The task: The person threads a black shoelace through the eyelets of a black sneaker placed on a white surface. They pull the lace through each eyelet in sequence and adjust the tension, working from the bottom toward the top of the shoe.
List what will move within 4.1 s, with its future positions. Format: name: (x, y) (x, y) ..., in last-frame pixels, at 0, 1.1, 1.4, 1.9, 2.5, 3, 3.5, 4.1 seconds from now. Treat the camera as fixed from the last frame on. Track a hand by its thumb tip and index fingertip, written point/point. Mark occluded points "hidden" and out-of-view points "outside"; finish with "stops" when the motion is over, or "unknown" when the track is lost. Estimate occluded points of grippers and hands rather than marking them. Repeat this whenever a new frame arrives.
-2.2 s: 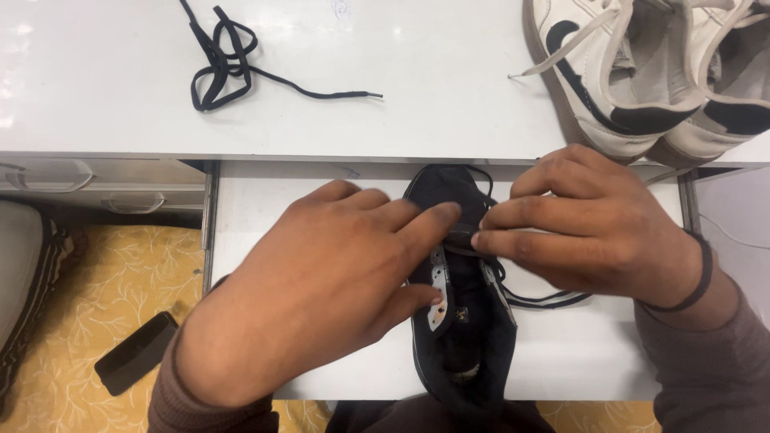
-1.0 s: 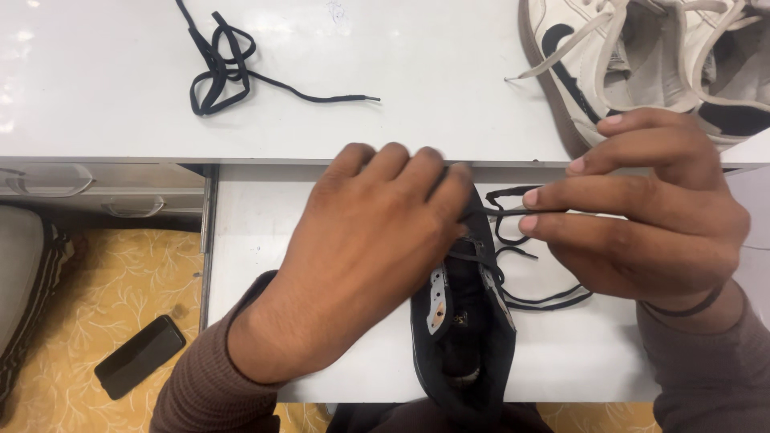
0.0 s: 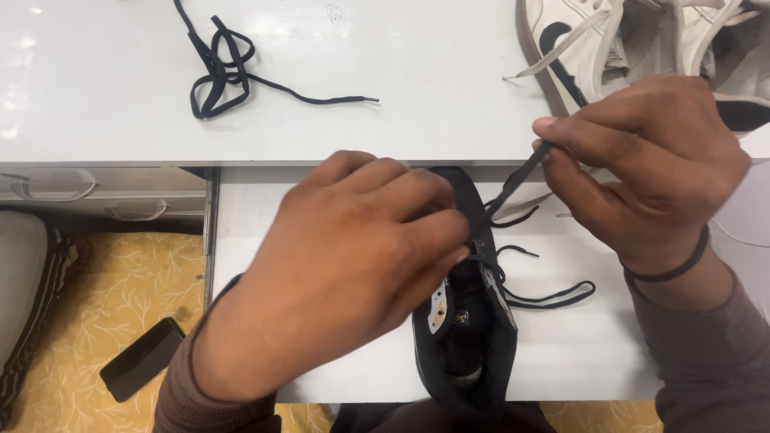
black shoelace: (496, 216) (495, 245) (487, 233) (453, 225) (420, 237) (496, 248) (486, 256) (460, 237)
left hand: (454, 257)/(448, 243) (486, 260)/(468, 207) (461, 247)/(449, 229) (372, 220)/(358, 209) (350, 184)/(337, 185) (483, 269)/(469, 248) (454, 266)/(436, 259) (362, 194)/(355, 206)
right hand: (550, 147)/(548, 132) (489, 227)/(495, 212) (484, 187)/(488, 182) (502, 146)/(498, 131) (487, 172)/(493, 150) (459, 264)/(471, 214) (509, 280)/(509, 264) (525, 285)/(518, 275)

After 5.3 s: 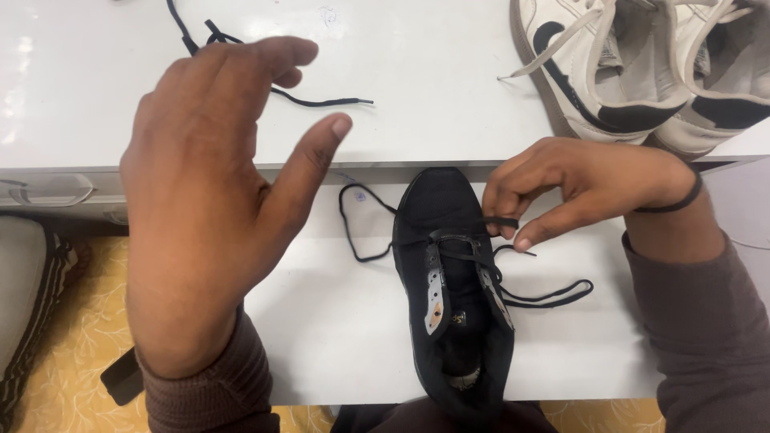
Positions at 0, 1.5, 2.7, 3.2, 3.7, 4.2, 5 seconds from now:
black shoelace: (463, 238) (459, 237) (506, 288) (490, 263) (489, 260) (499, 257) (471, 243)
left hand: (339, 122)/(301, 61) (415, 198)/(390, 115) (467, 293)/(461, 277) (455, 266)/(463, 235) (460, 275)/(466, 248) (445, 306)/(455, 297) (466, 276)/(445, 264)
right hand: (520, 249)/(511, 238) (492, 236)/(484, 231) (484, 243)/(475, 232) (488, 261)/(461, 221) (485, 262)/(460, 216) (482, 283)/(451, 227) (485, 286)/(469, 240)

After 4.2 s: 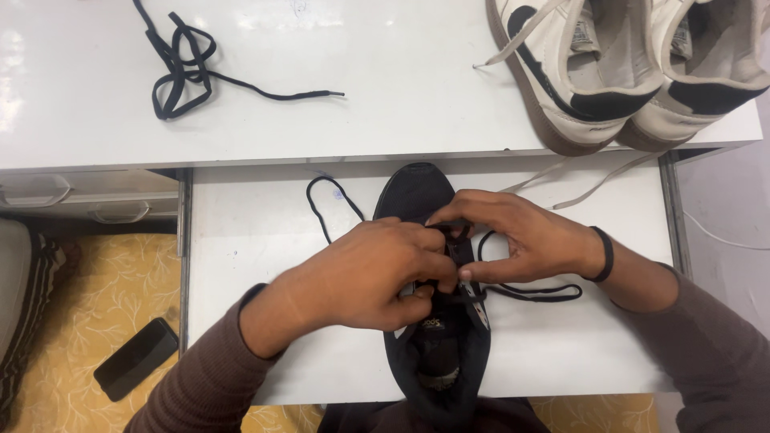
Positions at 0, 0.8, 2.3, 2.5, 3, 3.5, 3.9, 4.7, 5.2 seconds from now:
black sneaker: (433, 292) (435, 287) (438, 283) (437, 283) (439, 283) (437, 281) (442, 279) stops
black shoelace: (479, 255) (453, 241) (450, 237) (449, 238) (452, 240) (453, 238) (449, 232) stops
left hand: (424, 306)/(435, 296) (447, 275)/(427, 263) (441, 256)/(427, 247) (442, 256)/(427, 247) (437, 260)/(437, 247) (437, 260)/(426, 256) (446, 250)/(429, 248) (447, 254)/(428, 258) (439, 259)/(437, 241)
right hand: (464, 281)/(433, 225) (468, 284)/(451, 238) (466, 265)/(459, 235) (468, 266)/(463, 241) (463, 261)/(459, 226) (468, 254)/(455, 218) (469, 245)/(464, 200) (467, 248)/(458, 217) (461, 240)/(458, 213)

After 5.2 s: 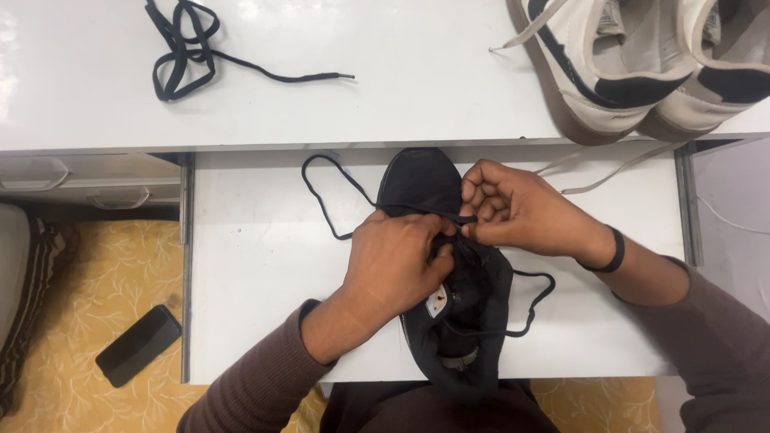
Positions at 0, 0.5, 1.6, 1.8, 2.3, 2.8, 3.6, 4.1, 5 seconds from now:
left hand: (446, 252)/(444, 234) (451, 249)/(436, 247) (454, 244)/(440, 236) (452, 241)/(439, 239) (456, 242)/(441, 242) (449, 247)/(438, 240) (454, 245)/(442, 242) (461, 244)/(448, 235) (432, 258)/(417, 253)
right hand: (469, 234)/(466, 206) (467, 236)/(460, 208) (460, 242)/(454, 213) (464, 243)/(453, 215) (469, 247)/(458, 225) (463, 252)/(448, 225) (466, 259)/(456, 230) (468, 257)/(466, 221) (475, 249)/(458, 235)

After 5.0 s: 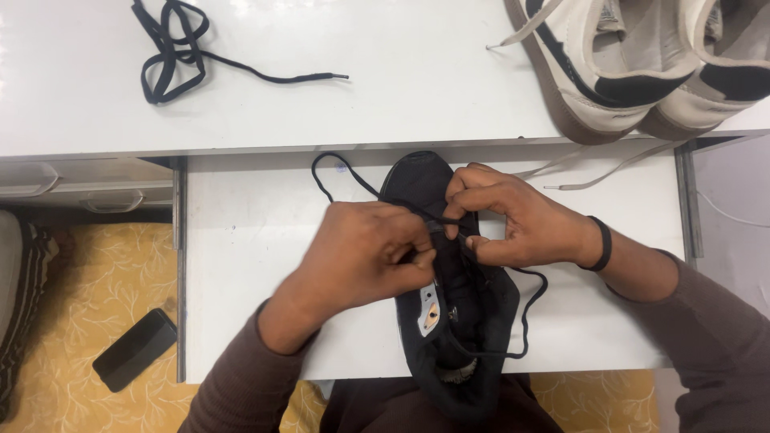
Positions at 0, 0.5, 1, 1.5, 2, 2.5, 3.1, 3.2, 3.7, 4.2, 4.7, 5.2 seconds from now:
black shoelace: (451, 225) (450, 224) (461, 231) (481, 209) (483, 212) (489, 204) (517, 220) (518, 224) (496, 222) (472, 234) (468, 228) (477, 244)
left hand: (430, 258)/(414, 254) (398, 273)/(385, 265) (434, 262)/(392, 254) (425, 276)/(389, 270) (428, 265)/(400, 262) (426, 279)/(390, 277) (435, 276)/(407, 272) (442, 273)/(417, 265) (442, 278)/(425, 265) (438, 281)/(423, 265) (434, 287)/(417, 274) (434, 288)/(417, 275)
right hand: (474, 248)/(456, 234) (473, 245)/(456, 233) (459, 206)/(460, 198) (518, 159)/(527, 151) (569, 185)/(546, 203) (563, 143)/(557, 141) (742, 159)/(722, 124) (757, 169)/(732, 126) (584, 207)/(576, 160) (464, 248)/(458, 228) (480, 228)/(465, 222) (468, 254)/(447, 219)

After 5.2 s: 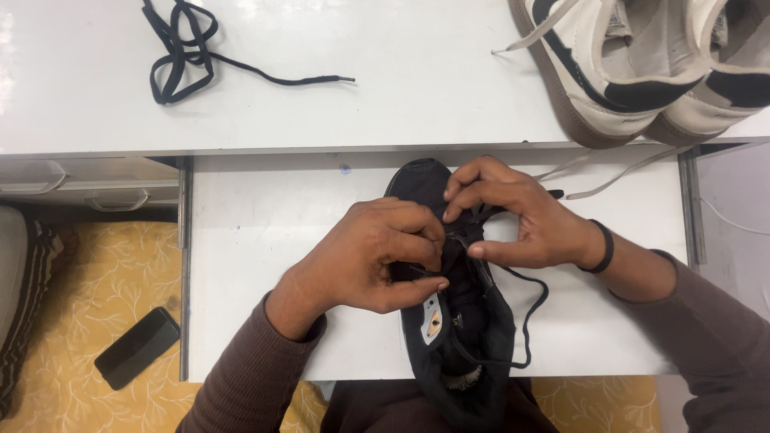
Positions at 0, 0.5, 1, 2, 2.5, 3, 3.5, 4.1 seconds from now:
black shoelace: (481, 247) (487, 232) (487, 236) (447, 240) (455, 235) (459, 234) (458, 238) (451, 235)
left hand: (438, 290)/(422, 277) (435, 288)/(419, 277) (426, 291)/(413, 280) (222, 361)/(220, 342) (371, 264)/(325, 238) (415, 274)/(401, 265) (402, 303)/(393, 291) (333, 332)/(333, 322)
right hand: (472, 257)/(452, 221) (476, 259)/(461, 237) (480, 258)/(460, 243) (479, 258)/(452, 241) (479, 256)/(457, 242) (477, 256)/(457, 238) (487, 257)/(457, 244) (481, 260)/(453, 244)

